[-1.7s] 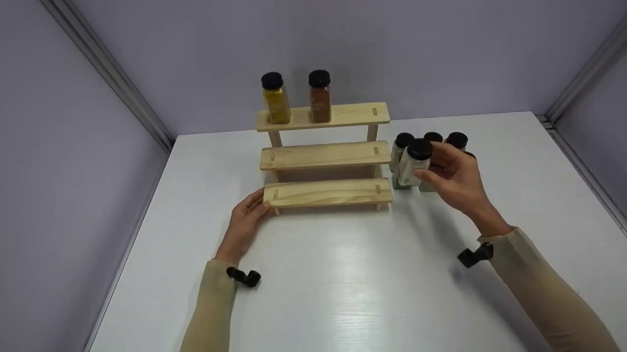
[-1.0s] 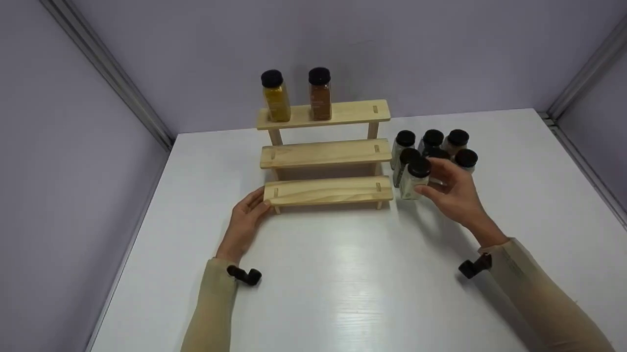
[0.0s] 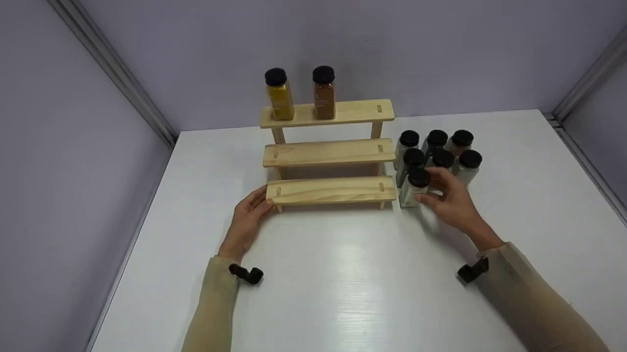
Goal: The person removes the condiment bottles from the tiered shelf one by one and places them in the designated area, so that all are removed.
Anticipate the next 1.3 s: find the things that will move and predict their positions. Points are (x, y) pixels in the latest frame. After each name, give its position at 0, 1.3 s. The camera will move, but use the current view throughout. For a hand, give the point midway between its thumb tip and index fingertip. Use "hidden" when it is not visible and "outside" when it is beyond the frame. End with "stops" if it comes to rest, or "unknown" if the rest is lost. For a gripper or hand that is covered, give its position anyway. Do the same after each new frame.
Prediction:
right hand: (416, 184) (416, 167)

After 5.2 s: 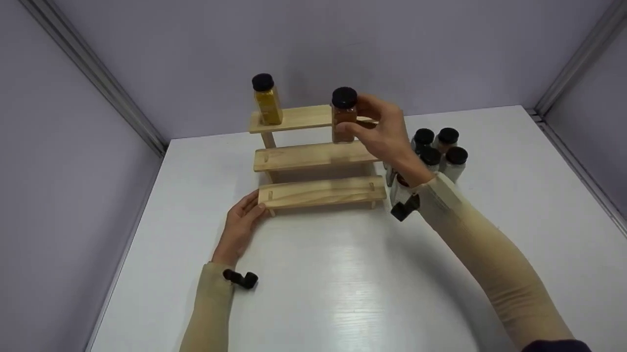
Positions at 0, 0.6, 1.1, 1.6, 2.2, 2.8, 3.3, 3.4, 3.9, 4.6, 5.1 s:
red-brown spice bottle with black cap: (344, 116) (366, 127) (395, 136) (420, 145) (440, 154) (440, 170) (439, 180) (439, 181) (434, 186) (430, 188) (429, 188)
right hand: (341, 112) (364, 123) (393, 133) (420, 142) (438, 154) (440, 167) (438, 178) (438, 179) (433, 184) stops

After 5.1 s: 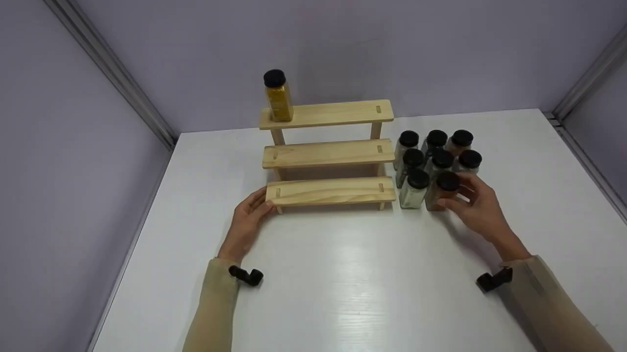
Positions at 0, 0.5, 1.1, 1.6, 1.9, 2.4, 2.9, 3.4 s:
right hand: (442, 188) (445, 184) (433, 163) (385, 143) (355, 131) (325, 115) (303, 101) (288, 92)

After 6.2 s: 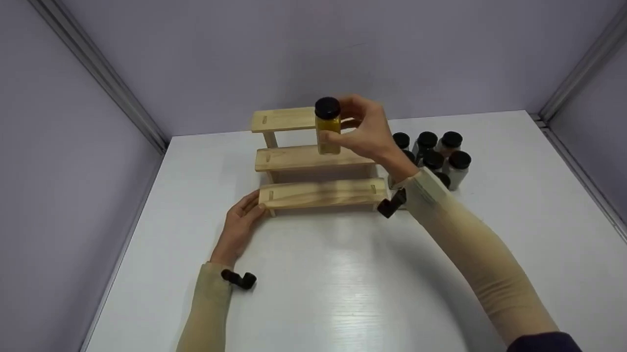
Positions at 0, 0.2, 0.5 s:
yellow spice bottle with black cap: (328, 126) (337, 129) (356, 133)
right hand: (326, 121) (334, 124) (352, 128)

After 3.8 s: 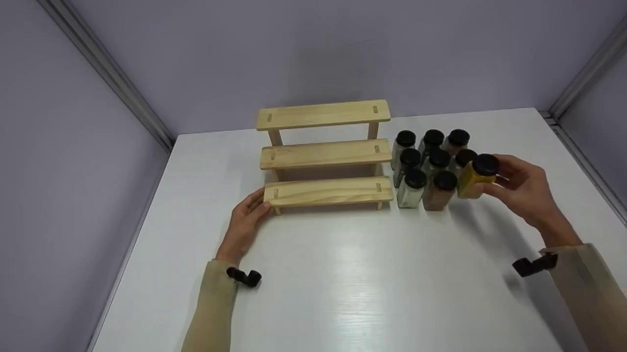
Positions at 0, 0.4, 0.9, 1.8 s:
yellow spice bottle with black cap: (477, 177) (473, 183) (468, 190) (468, 191)
right hand: (478, 173) (472, 180) (468, 184) (468, 187)

